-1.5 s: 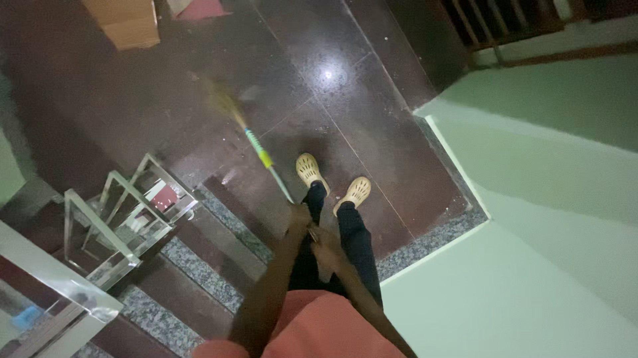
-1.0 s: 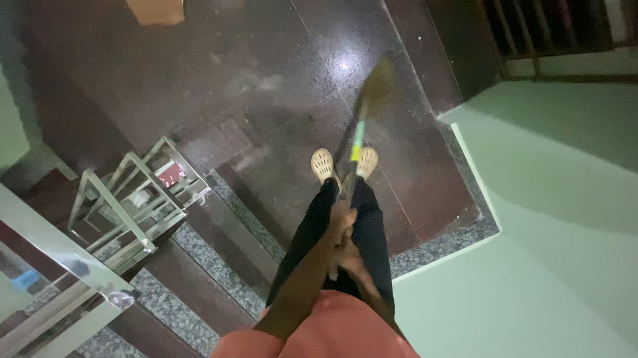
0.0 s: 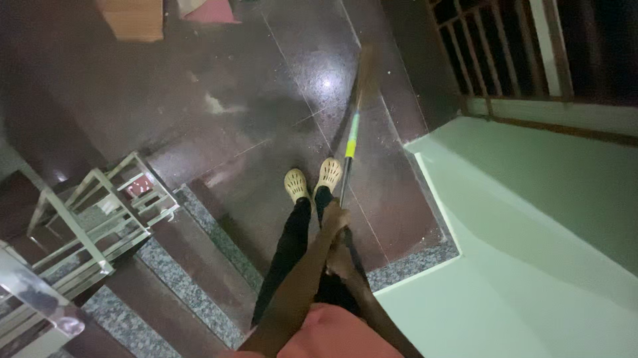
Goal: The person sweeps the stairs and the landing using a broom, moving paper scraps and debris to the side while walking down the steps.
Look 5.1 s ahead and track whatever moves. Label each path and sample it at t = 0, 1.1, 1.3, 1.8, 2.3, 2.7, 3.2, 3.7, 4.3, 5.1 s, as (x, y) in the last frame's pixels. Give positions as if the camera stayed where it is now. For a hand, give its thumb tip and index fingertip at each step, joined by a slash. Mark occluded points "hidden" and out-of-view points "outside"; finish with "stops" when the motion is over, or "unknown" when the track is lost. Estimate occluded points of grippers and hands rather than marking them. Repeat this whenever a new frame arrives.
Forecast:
grass broom with green and yellow handle: (350, 149) (314, 149) (258, 170) (238, 132) (277, 100) (210, 173) (264, 196) (239, 246) (270, 289) (268, 238)
left hand: (348, 208)/(340, 205) (323, 205)/(317, 204) (285, 216)/(281, 219) (285, 186)/(286, 191) (300, 161)/(296, 161) (270, 181)/(277, 187) (266, 242)/(273, 245) (299, 272)/(303, 264) (286, 241)/(289, 235) (288, 203)/(294, 204)
right hand: (322, 242)/(336, 222) (307, 253)/(309, 236) (284, 261)/(282, 242) (300, 238)/(301, 237) (288, 192)/(294, 194) (293, 214)/(285, 203) (345, 180)/(350, 178) (320, 217)/(323, 208) (299, 234)/(294, 232) (301, 216)/(307, 209)

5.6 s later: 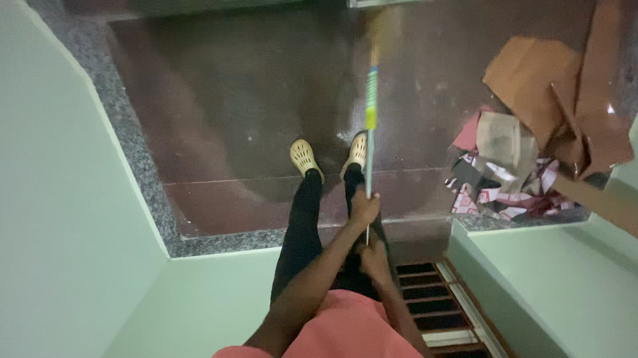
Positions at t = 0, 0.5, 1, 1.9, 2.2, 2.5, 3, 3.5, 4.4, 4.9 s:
grass broom with green and yellow handle: (371, 118) (212, 133) (320, 104) (366, 115) (475, 69) (461, 88) (462, 88) (494, 85) (599, 78) (520, 123)
left hand: (376, 194)/(369, 193) (265, 170)/(269, 177) (341, 167)/(336, 166) (394, 171)/(390, 175) (466, 139)/(460, 137) (473, 166)/(464, 160) (478, 150)/(475, 157) (509, 174)/(496, 164) (555, 166)/(550, 161) (499, 182)/(501, 186)
right hand: (362, 244)/(359, 231) (277, 195)/(278, 193) (330, 195)/(326, 200) (398, 203)/(392, 206) (461, 168)/(457, 159) (472, 205)/(466, 204) (482, 187)/(484, 176) (512, 216)/(505, 209) (565, 204)/(566, 187) (556, 253)/(538, 251)

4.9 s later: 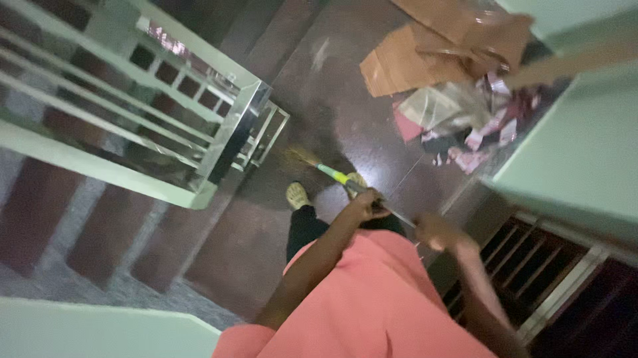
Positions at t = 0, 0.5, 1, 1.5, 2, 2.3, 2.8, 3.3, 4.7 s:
grass broom with green and yellow handle: (340, 177) (353, 172) (379, 161) (345, 179) (324, 101) (369, 148) (365, 135) (365, 138) (317, 36)
left hand: (383, 195)/(385, 196) (375, 216)/(376, 220) (371, 205)/(370, 206) (325, 212)/(322, 209) (321, 155)/(319, 154) (344, 186)/(342, 181) (347, 183)/(347, 175) (346, 179)/(344, 178) (331, 97)/(327, 101)
right hand: (405, 234)/(412, 232) (367, 277)/(374, 275) (364, 241)/(365, 233) (309, 210)/(319, 198) (315, 181)/(322, 166) (323, 203)/(329, 198) (338, 199)/(344, 191) (339, 194)/(350, 185) (333, 110)/(335, 97)

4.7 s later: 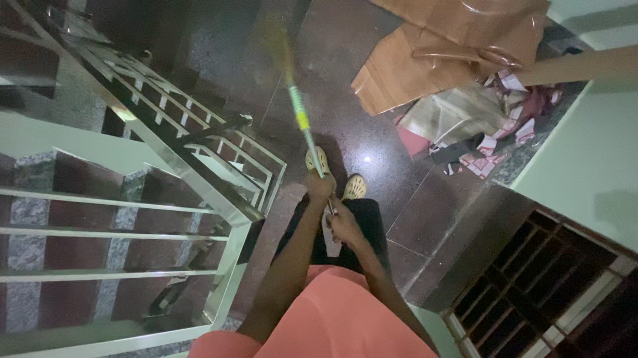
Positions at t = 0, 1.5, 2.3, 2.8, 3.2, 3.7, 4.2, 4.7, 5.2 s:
grass broom with green and yellow handle: (302, 120) (312, 92) (310, 58) (346, 70) (269, 20) outside outside (298, 10) (372, 34)
left hand: (327, 176)/(324, 177) (337, 140)/(331, 145) (344, 115)/(339, 119) (349, 124)/(346, 128) (309, 81)/(305, 88) (361, 47)/(359, 54) outside/(357, 3) (311, 26)/(339, 20) (386, 28)/(389, 33)
right hand: (331, 217)/(331, 194) (342, 174)/(341, 156) (361, 139)/(354, 116) (337, 147)/(353, 137) (315, 100)/(314, 87) (342, 46)/(349, 50) outside outside outside

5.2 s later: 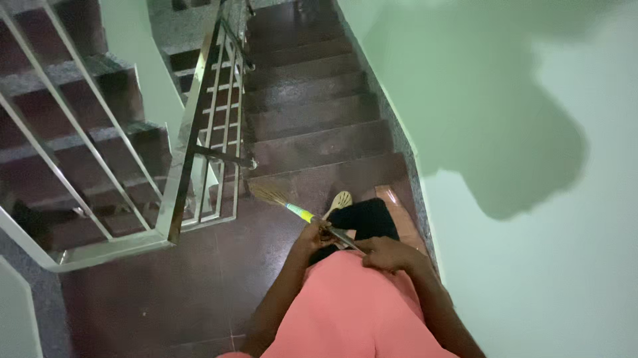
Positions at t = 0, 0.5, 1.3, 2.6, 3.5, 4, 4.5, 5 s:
grass broom with green and yellow handle: (307, 216) (337, 293) (323, 299) (321, 241) (324, 242) (327, 245) (329, 247) (329, 278)
left hand: (327, 219)/(328, 221) (344, 271)/(354, 270) (341, 276)/(342, 273) (363, 234)/(364, 236) (359, 233)/(361, 232) (362, 234)/(363, 234) (362, 230)/(363, 230) (357, 251)/(360, 249)
right hand: (366, 263)/(355, 248) (410, 320)/(400, 307) (385, 301)/(373, 297) (387, 259)/(371, 247) (382, 259)/(369, 250) (385, 260)/(369, 247) (388, 259)/(371, 246) (386, 278)/(368, 270)

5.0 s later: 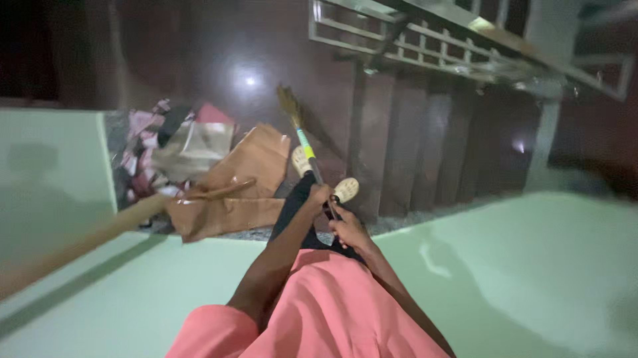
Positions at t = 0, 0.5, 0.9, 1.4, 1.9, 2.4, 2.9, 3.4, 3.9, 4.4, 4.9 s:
grass broom with green and yellow handle: (308, 151) (237, 142) (220, 124) (235, 97) (195, 46) outside outside outside outside outside outside
left hand: (333, 186)/(335, 191) (285, 165)/(286, 166) (274, 147)/(274, 149) (292, 112)/(293, 111) (257, 67)/(259, 64) outside outside outside outside outside outside
right hand: (331, 225)/(331, 202) (282, 203)/(277, 180) (271, 177)/(266, 156) (298, 133)/(283, 115) (259, 78)/(245, 61) outside outside outside outside outside outside

